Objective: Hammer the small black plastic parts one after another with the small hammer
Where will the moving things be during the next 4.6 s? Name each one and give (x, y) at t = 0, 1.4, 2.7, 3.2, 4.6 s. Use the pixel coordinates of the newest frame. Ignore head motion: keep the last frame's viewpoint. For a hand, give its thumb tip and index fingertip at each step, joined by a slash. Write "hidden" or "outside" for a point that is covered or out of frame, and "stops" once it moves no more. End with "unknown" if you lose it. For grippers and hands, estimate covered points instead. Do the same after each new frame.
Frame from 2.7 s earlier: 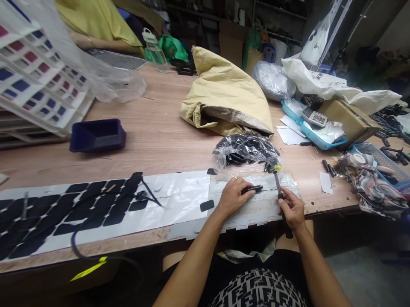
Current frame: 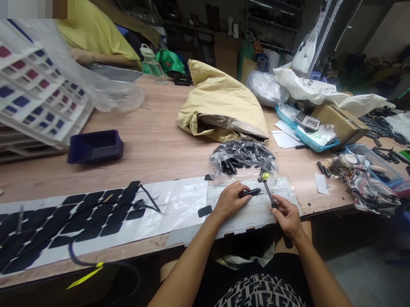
small hammer with yellow-green head: (274, 205) (280, 199) (277, 200) (277, 201) (267, 208)
small black plastic part: hidden hidden (246, 165) (250, 189) (246, 192)
left hand: (249, 195)/(250, 192) (250, 201)/(252, 197) (250, 166)/(246, 166) (246, 191)/(243, 190) (245, 195)/(245, 191)
right hand: (272, 209)/(270, 195) (279, 200)/(278, 189) (277, 202)/(275, 190) (276, 202)/(274, 190) (268, 216)/(265, 202)

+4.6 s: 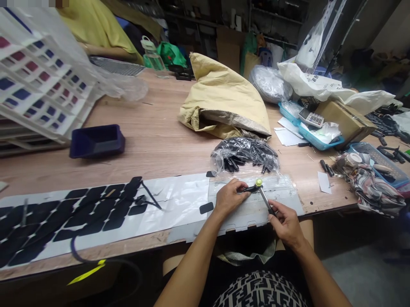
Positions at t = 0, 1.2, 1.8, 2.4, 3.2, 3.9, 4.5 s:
small hammer with yellow-green head: (269, 206) (280, 199) (283, 198) (278, 199) (270, 212) (282, 198) (281, 199)
small black plastic part: hidden hidden (264, 167) (251, 193) (249, 192) (256, 209) hidden
left hand: (247, 193)/(247, 188) (263, 249)/(264, 245) (265, 169)/(264, 167) (249, 196)/(250, 190) (249, 194)/(252, 190) (253, 212)/(256, 210) (250, 249)/(251, 244)
right hand: (271, 215)/(267, 200) (279, 201)/(278, 189) (282, 200)/(281, 188) (278, 201)/(277, 189) (271, 221)/(267, 205) (281, 198)/(279, 188) (280, 201)/(278, 190)

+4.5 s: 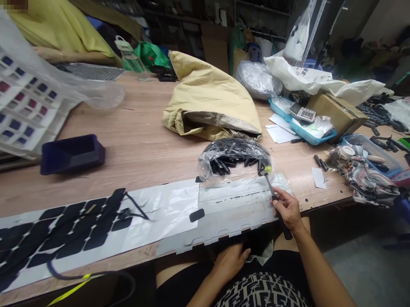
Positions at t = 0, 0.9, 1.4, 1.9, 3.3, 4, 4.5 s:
small hammer with yellow-green head: (275, 199) (275, 199) (273, 200) (263, 210) (273, 200) stops
small black plastic part: hidden (217, 162) (243, 191) (241, 190) (265, 242) hidden hidden
left hand: (248, 251)/(249, 245) (223, 165)/(218, 167) (244, 194)/(242, 190) (244, 192)/(244, 187) (259, 241)/(261, 237) (252, 230)/(253, 220) (235, 166)/(228, 173)
right hand: (274, 201)/(271, 189) (274, 202)/(271, 189) (273, 203)/(270, 190) (265, 219)/(260, 203) (272, 203)/(270, 190) stops

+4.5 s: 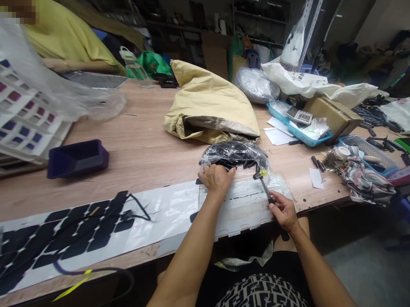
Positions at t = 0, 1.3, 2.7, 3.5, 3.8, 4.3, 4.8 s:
small hammer with yellow-green head: (270, 200) (260, 213) (271, 197) (271, 198) (269, 198) (264, 207) (255, 219)
small black plastic part: (225, 169) (244, 194) hidden hidden hidden hidden hidden
small black plastic part: hidden hidden hidden (220, 173) (242, 197) stops
left hand: (234, 168)/(228, 175) (242, 197)/(242, 193) (249, 243)/(249, 238) (223, 175)/(219, 178) (239, 198)/(238, 194) (241, 200)/(239, 196) (240, 199)/(239, 197)
right hand: (270, 205)/(267, 192) (263, 222)/(257, 206) (269, 200)/(267, 189) (269, 201)/(266, 190) (269, 201)/(267, 190) (265, 215)/(262, 201) (258, 227)/(251, 212)

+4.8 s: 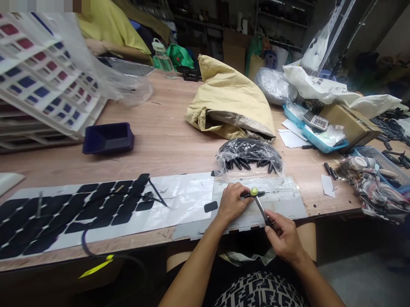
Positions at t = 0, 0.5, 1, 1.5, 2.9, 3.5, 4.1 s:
small hammer with yellow-green head: (266, 218) (274, 212) (279, 200) (279, 202) (279, 203) (273, 217) (273, 218)
small black plastic part: (254, 194) (253, 194) (266, 238) hidden hidden hidden hidden
left hand: (251, 197)/(250, 195) (251, 197)/(251, 195) (263, 241)/(263, 238) (254, 252)/(257, 243) (256, 199)/(256, 193) (252, 197)/(253, 192) (252, 197)/(253, 193)
right hand: (269, 226)/(263, 211) (273, 219)/(271, 203) (280, 205)/(277, 192) (279, 205)/(276, 193) (279, 206)/(276, 193) (274, 226)/(269, 209) (275, 227)/(271, 211)

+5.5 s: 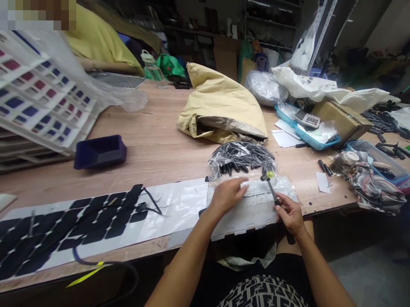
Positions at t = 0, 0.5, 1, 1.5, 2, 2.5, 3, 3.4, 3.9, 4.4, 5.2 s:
small hammer with yellow-green head: (277, 202) (277, 203) (277, 203) (272, 209) (262, 219) (265, 216) (273, 202) (273, 203) (273, 204) (274, 204) (264, 220)
small black plastic part: hidden (244, 168) (242, 197) (243, 198) (240, 198) (242, 197) (244, 198) hidden hidden hidden hidden
small black plastic part: hidden hidden hidden hidden hidden hidden hidden hidden hidden (235, 168) (245, 198)
left hand: (247, 188)/(250, 183) (241, 172)/(245, 169) (246, 200)/(243, 196) (242, 200)/(243, 197) (243, 199)/(245, 197) (243, 199)/(245, 196) (244, 200)/(245, 198) (249, 242)/(255, 238) (247, 198)/(246, 194) (240, 170)/(235, 171) (245, 201)/(246, 196)
right hand: (276, 206)/(274, 194) (277, 206)/(275, 194) (277, 206)/(274, 193) (273, 217)/(270, 202) (265, 227)/(259, 211) (266, 225)/(261, 209) (274, 207)/(271, 193) (273, 208)/(270, 194) (272, 207)/(269, 195) (273, 208)/(270, 195) (267, 227)/(261, 211)

